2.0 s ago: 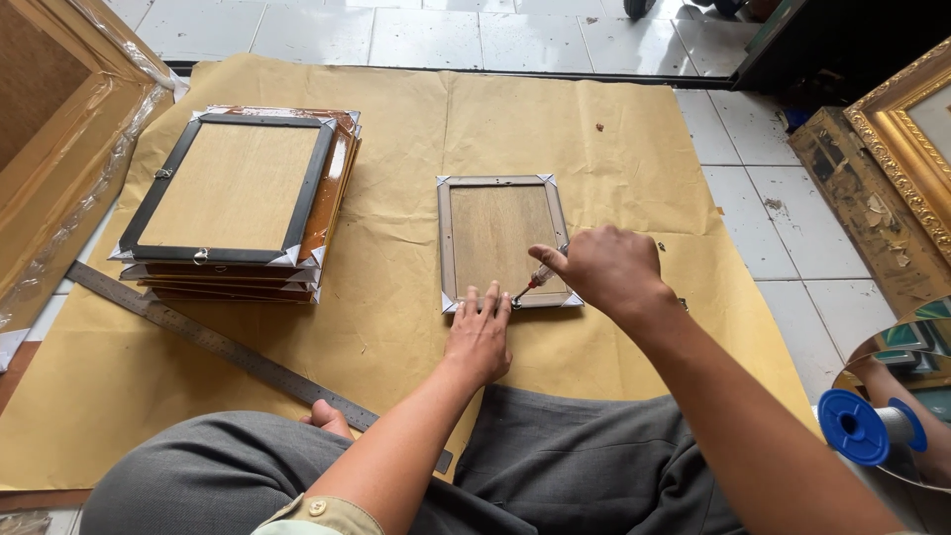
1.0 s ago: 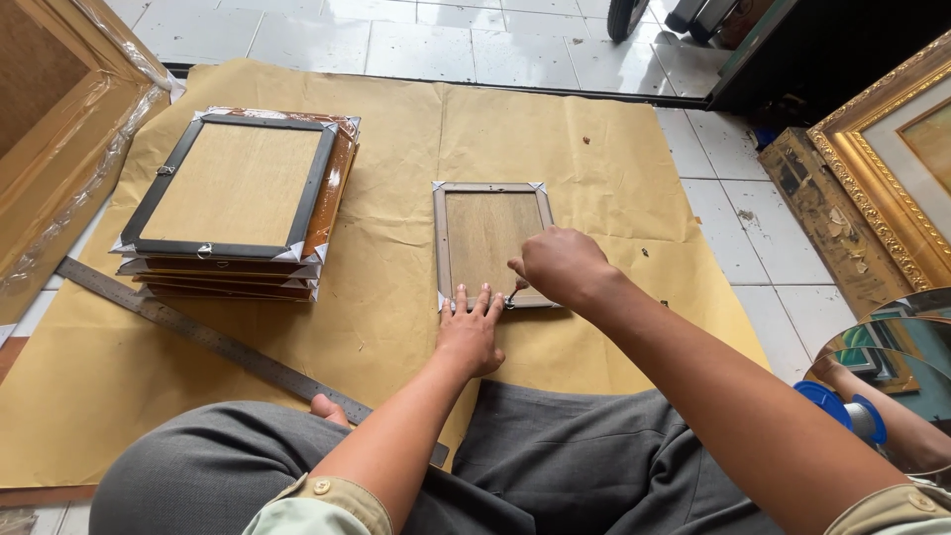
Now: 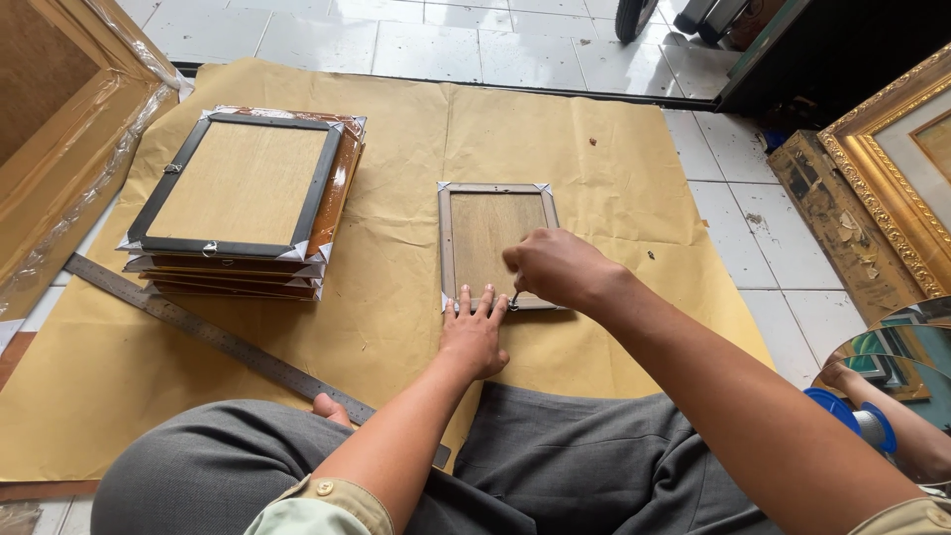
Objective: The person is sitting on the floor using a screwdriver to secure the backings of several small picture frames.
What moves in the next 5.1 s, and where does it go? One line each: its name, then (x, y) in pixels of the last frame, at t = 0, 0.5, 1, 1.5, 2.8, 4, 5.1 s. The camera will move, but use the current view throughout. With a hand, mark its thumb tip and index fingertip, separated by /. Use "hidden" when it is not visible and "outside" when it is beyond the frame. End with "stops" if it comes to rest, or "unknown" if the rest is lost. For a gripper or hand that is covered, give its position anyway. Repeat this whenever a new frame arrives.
small screwdriver with clear handle: (520, 287) (532, 274) (529, 281) (525, 278) (522, 275) (529, 269) (526, 284)
right hand: (522, 284)/(524, 282) (534, 278)/(527, 212) (536, 280)/(534, 272) (506, 244)/(550, 231) (537, 264)/(506, 275) (511, 249)/(534, 218) (533, 267)/(546, 268)

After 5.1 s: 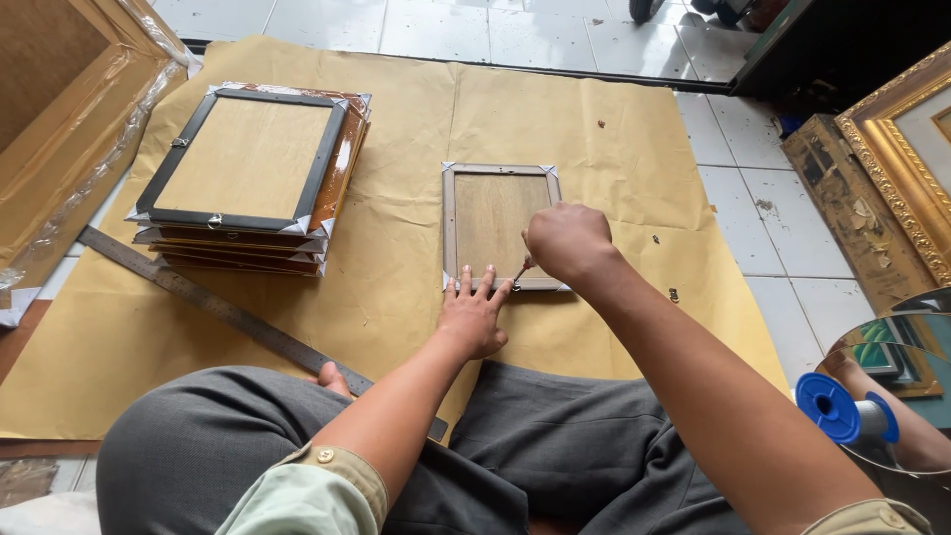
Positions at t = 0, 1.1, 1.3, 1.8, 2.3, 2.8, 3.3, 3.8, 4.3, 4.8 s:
right hand: (534, 245)/(548, 247) (528, 252)/(523, 266) (532, 252)/(509, 223) (535, 248)/(542, 243) (504, 236)/(540, 225) (524, 258)/(504, 251) (516, 230)/(547, 242) (531, 256)/(513, 218) (543, 239)/(533, 207) (512, 208)/(552, 221)

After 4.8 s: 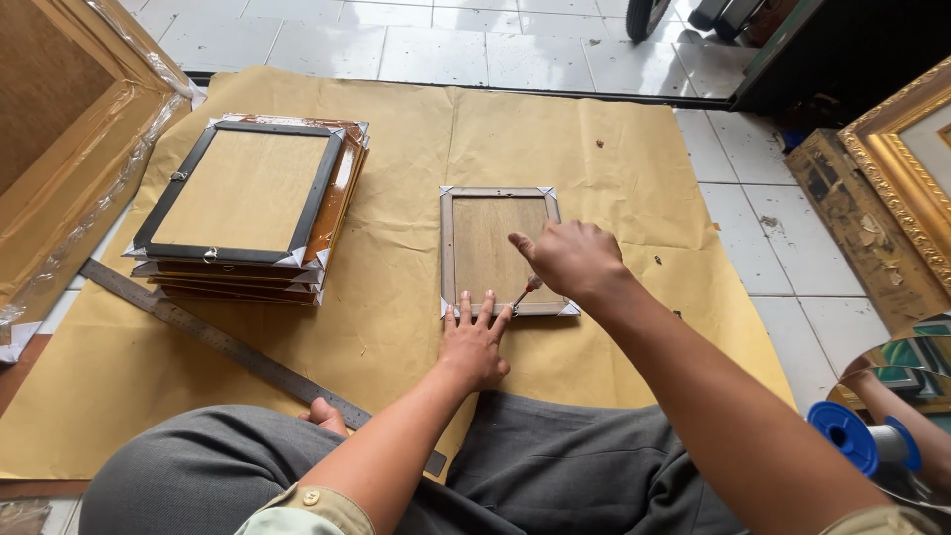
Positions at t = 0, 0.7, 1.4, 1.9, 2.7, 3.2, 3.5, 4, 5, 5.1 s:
right hand: (512, 237)/(553, 248) (526, 281)/(515, 250) (523, 282)/(520, 285) (514, 243)/(555, 245) (495, 287)/(523, 192) (528, 277)/(520, 280) (518, 300)/(517, 199) (530, 287)/(528, 275) (523, 288)/(516, 291) (522, 286)/(511, 285)

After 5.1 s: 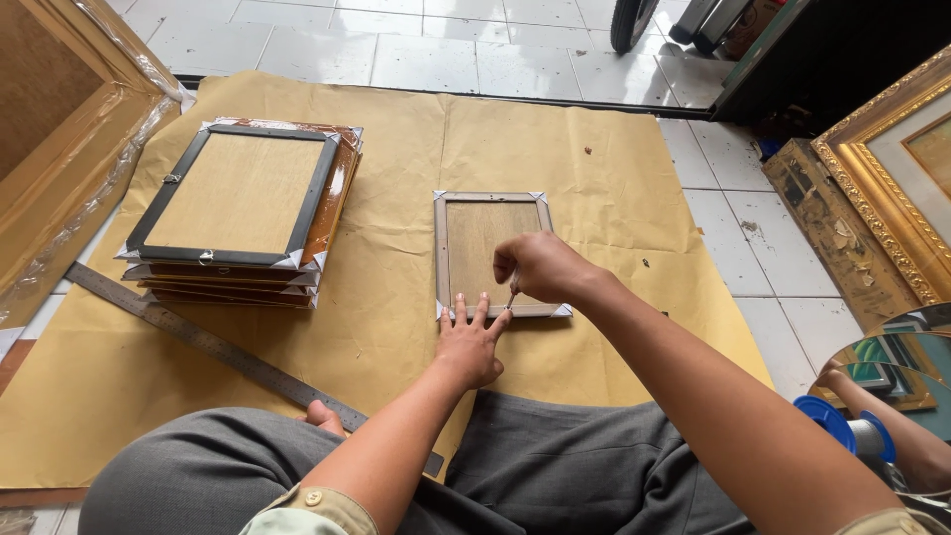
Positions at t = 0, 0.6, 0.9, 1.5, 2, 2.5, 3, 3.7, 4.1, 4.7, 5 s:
right hand: (515, 285)/(505, 284) (524, 284)/(524, 278) (520, 283)/(493, 265) (516, 290)/(511, 283) (512, 259)/(542, 253) (511, 281)/(505, 278) (512, 285)/(527, 278) (506, 294)/(516, 198) (521, 278)/(542, 275) (509, 263)/(547, 254) (525, 282)/(526, 273)

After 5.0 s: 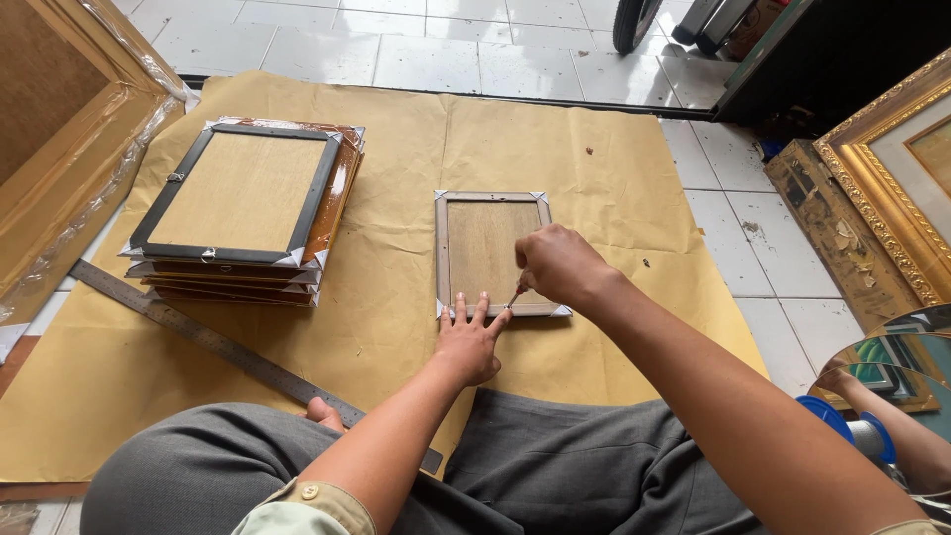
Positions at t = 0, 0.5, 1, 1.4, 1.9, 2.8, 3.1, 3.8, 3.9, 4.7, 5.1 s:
right hand: (526, 280)/(528, 271) (515, 258)/(551, 248) (526, 278)/(522, 278) (494, 279)/(528, 208) (521, 286)/(519, 280) (515, 283)/(513, 286) (502, 288)/(511, 221) (523, 286)/(494, 229) (510, 296)/(507, 214) (506, 292)/(508, 220) (519, 269)/(536, 278)

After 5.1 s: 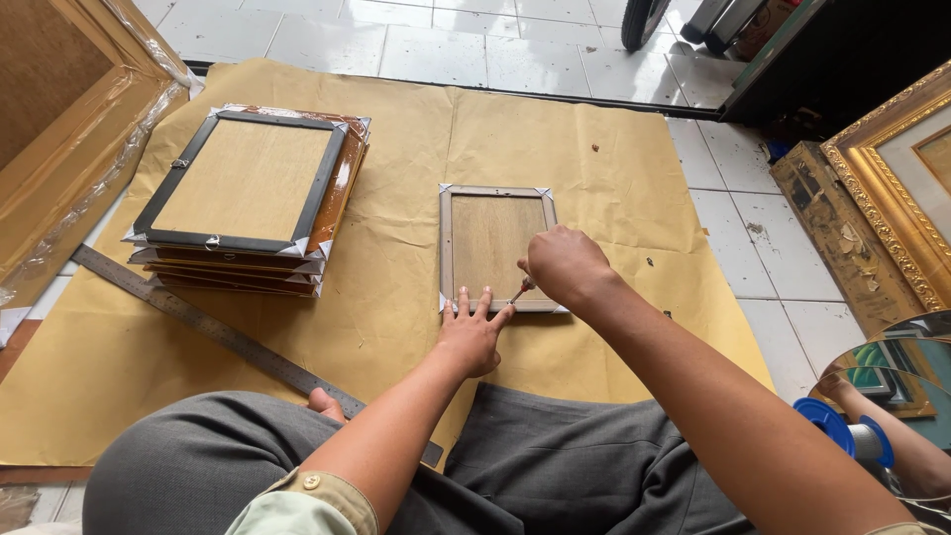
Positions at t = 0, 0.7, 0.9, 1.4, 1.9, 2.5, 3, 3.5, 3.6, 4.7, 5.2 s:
right hand: (530, 264)/(546, 274) (533, 273)/(550, 271) (528, 274)/(537, 273) (509, 301)/(503, 202) (528, 283)/(528, 272) (531, 273)/(554, 275) (529, 279)/(518, 285) (512, 255)/(543, 269) (513, 266)/(537, 277) (529, 285)/(525, 278) (516, 244)/(554, 235)

